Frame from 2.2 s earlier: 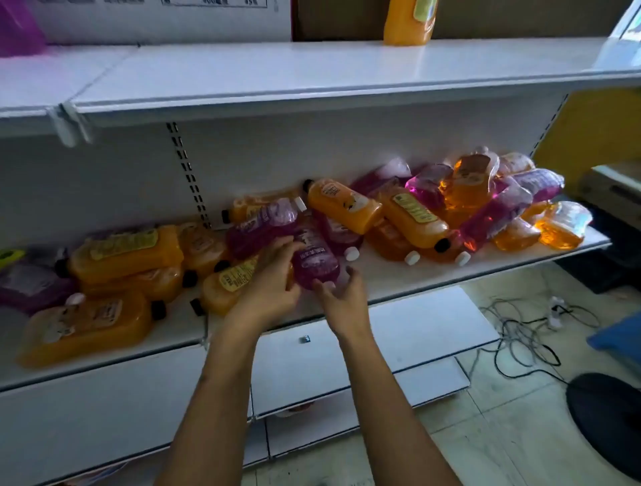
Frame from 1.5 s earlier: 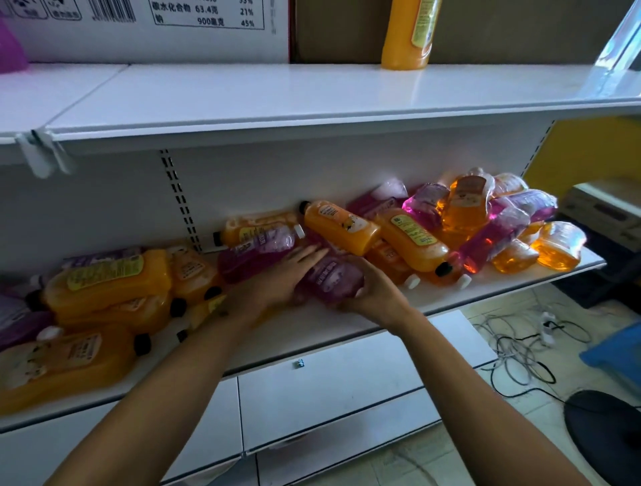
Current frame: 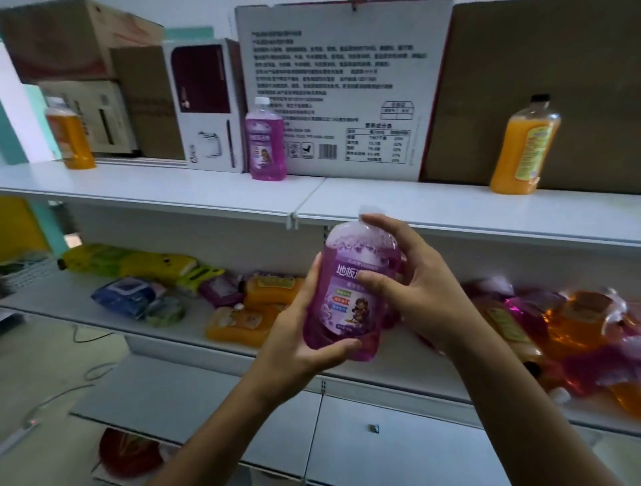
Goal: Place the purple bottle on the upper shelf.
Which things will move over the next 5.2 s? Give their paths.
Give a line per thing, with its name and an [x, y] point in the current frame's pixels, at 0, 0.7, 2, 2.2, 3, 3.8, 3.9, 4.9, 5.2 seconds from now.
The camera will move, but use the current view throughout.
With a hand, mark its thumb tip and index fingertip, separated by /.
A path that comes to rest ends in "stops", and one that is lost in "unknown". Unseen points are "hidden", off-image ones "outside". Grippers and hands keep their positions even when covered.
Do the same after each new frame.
purple floor cleaner bottle: [351, 291] [256, 152] [307, 147] [307, 146] [305, 153] stops
left hand: [360, 342]/[323, 255] [258, 215]/[225, 122] [276, 193]/[278, 192] [274, 192]/[274, 195] [258, 229]/[269, 216] [499, 348]/[518, 340] [543, 355]/[562, 346] [600, 345]/[599, 324] [598, 361]/[599, 333]
right hand: [356, 275]/[361, 216] [249, 177]/[226, 82] [313, 161]/[293, 109] [313, 160]/[294, 107] [331, 256]/[345, 215] [561, 401]/[583, 376] [602, 402]/[627, 377] outside [634, 386]/outside

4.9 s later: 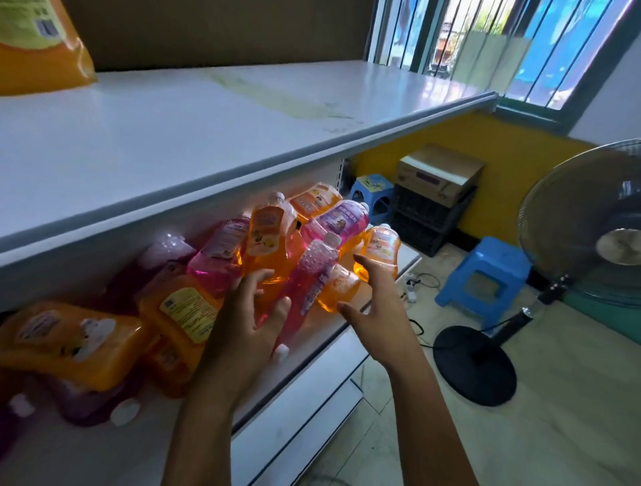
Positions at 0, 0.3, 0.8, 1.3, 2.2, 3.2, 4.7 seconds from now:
purple floor cleaner bottle: [306, 286] [306, 286] [312, 271] [313, 277] [293, 322] [248, 389] hidden
left hand: [288, 298]/[279, 268] [295, 301]/[285, 265] [325, 304]/[294, 255] [318, 292]/[299, 254] [309, 340]/[278, 312] [265, 409]/[226, 389] unknown
right hand: [334, 301]/[353, 252] [327, 302]/[358, 242] [318, 284]/[318, 235] [324, 276]/[316, 231] [302, 311]/[288, 269] [258, 370]/[232, 331] unknown

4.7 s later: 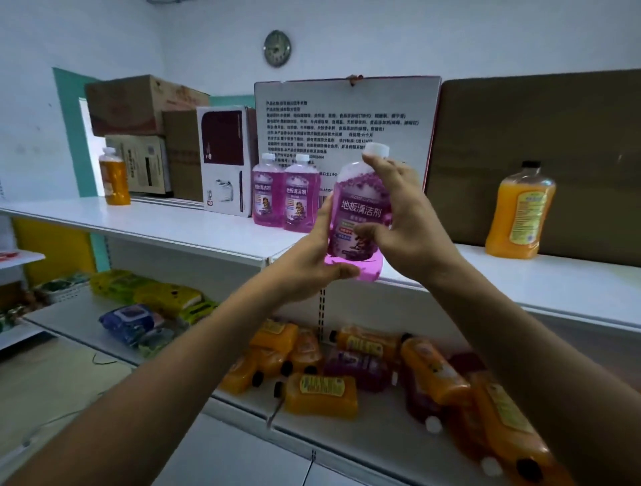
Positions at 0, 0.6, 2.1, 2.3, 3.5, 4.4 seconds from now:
purple floor cleaner bottle: [359, 215] [344, 205] [337, 195] stops
left hand: [360, 269]/[332, 187] [323, 245]/[317, 249] [282, 311]/[294, 306] [494, 403]/[497, 386] outside outside
right hand: [364, 228]/[363, 156] [347, 217]/[340, 168] [538, 396]/[538, 367] [636, 440]/[640, 407] outside outside

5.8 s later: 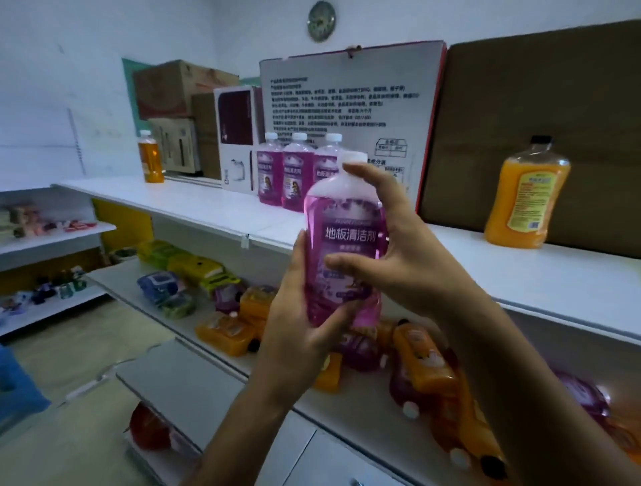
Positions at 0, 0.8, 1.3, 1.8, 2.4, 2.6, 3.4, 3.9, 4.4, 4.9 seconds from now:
purple floor cleaner bottle: [344, 246] [370, 191] [375, 187] [370, 185] stops
purple floor cleaner bottle: [228, 296] [228, 296] [228, 296] [228, 296] [228, 296] [228, 296] [228, 296] [228, 299] [237, 301] [223, 274]
left hand: [364, 297]/[318, 230] [358, 232]/[350, 221] [350, 226]/[342, 224] [332, 203]/[337, 209] [144, 339]/[135, 321] [123, 360]/[116, 339] [177, 290]/[177, 269] [214, 298]/[230, 281] [229, 295]/[245, 285] [210, 277]/[221, 263]
right hand: [325, 263]/[341, 170] [362, 204]/[356, 150] [372, 199]/[361, 150] [359, 205]/[374, 153] [232, 334]/[238, 302] [210, 339]/[205, 316] [209, 299]/[218, 289] [216, 303]/[235, 294] [221, 311]/[240, 295] [209, 273]/[224, 258]

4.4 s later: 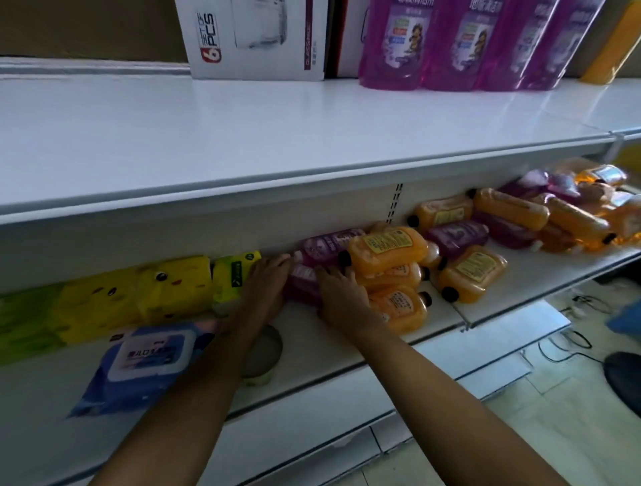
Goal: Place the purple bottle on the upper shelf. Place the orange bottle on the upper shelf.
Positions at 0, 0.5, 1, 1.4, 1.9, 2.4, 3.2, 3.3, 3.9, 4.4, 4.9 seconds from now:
purple floor cleaner bottle: [303, 282] [295, 257] [363, 281] [535, 295] outside outside [625, 41] [614, 40] [593, 42] stops
left hand: [287, 283]/[295, 255] [268, 276]/[262, 244] [358, 296]/[365, 276] [520, 311]/[518, 278] outside outside outside/[623, 116] outside/[637, 115] outside/[632, 116] outside outside
right hand: [322, 307]/[318, 270] [312, 266]/[314, 227] [375, 264]/[383, 209] [576, 283]/[604, 229] outside outside [633, 58]/outside [623, 57]/outside [610, 54]/outside outside outside

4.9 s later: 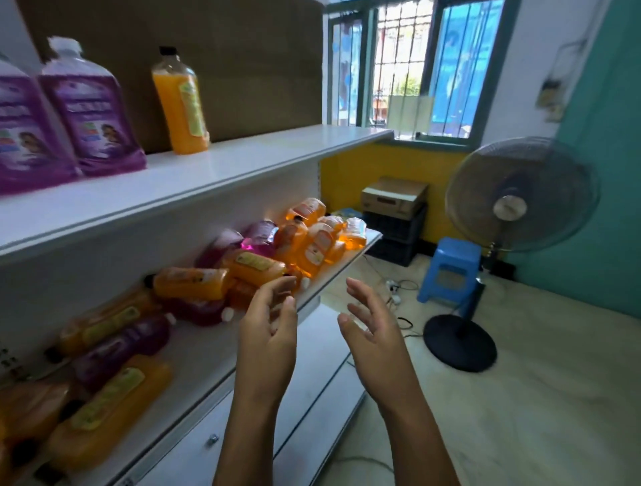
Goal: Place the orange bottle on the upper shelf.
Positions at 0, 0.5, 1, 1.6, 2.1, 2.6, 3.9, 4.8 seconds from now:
clear orange bottle with white cap: [353, 233] [353, 233] [353, 233] [357, 224] [353, 235] [365, 210] [205, 239] hidden
left hand: [291, 297]/[299, 277] [340, 264]/[346, 252] [356, 223]/[359, 215] [369, 227]/[350, 216] [361, 239]/[349, 217] [383, 203]/[357, 195] [253, 245]/[192, 224] unknown
right hand: [341, 312]/[344, 279] [369, 274]/[366, 250] [389, 223]/[390, 210] [365, 222]/[364, 217] [360, 226]/[348, 222] [373, 191]/[350, 184] [248, 223]/[164, 144] unknown

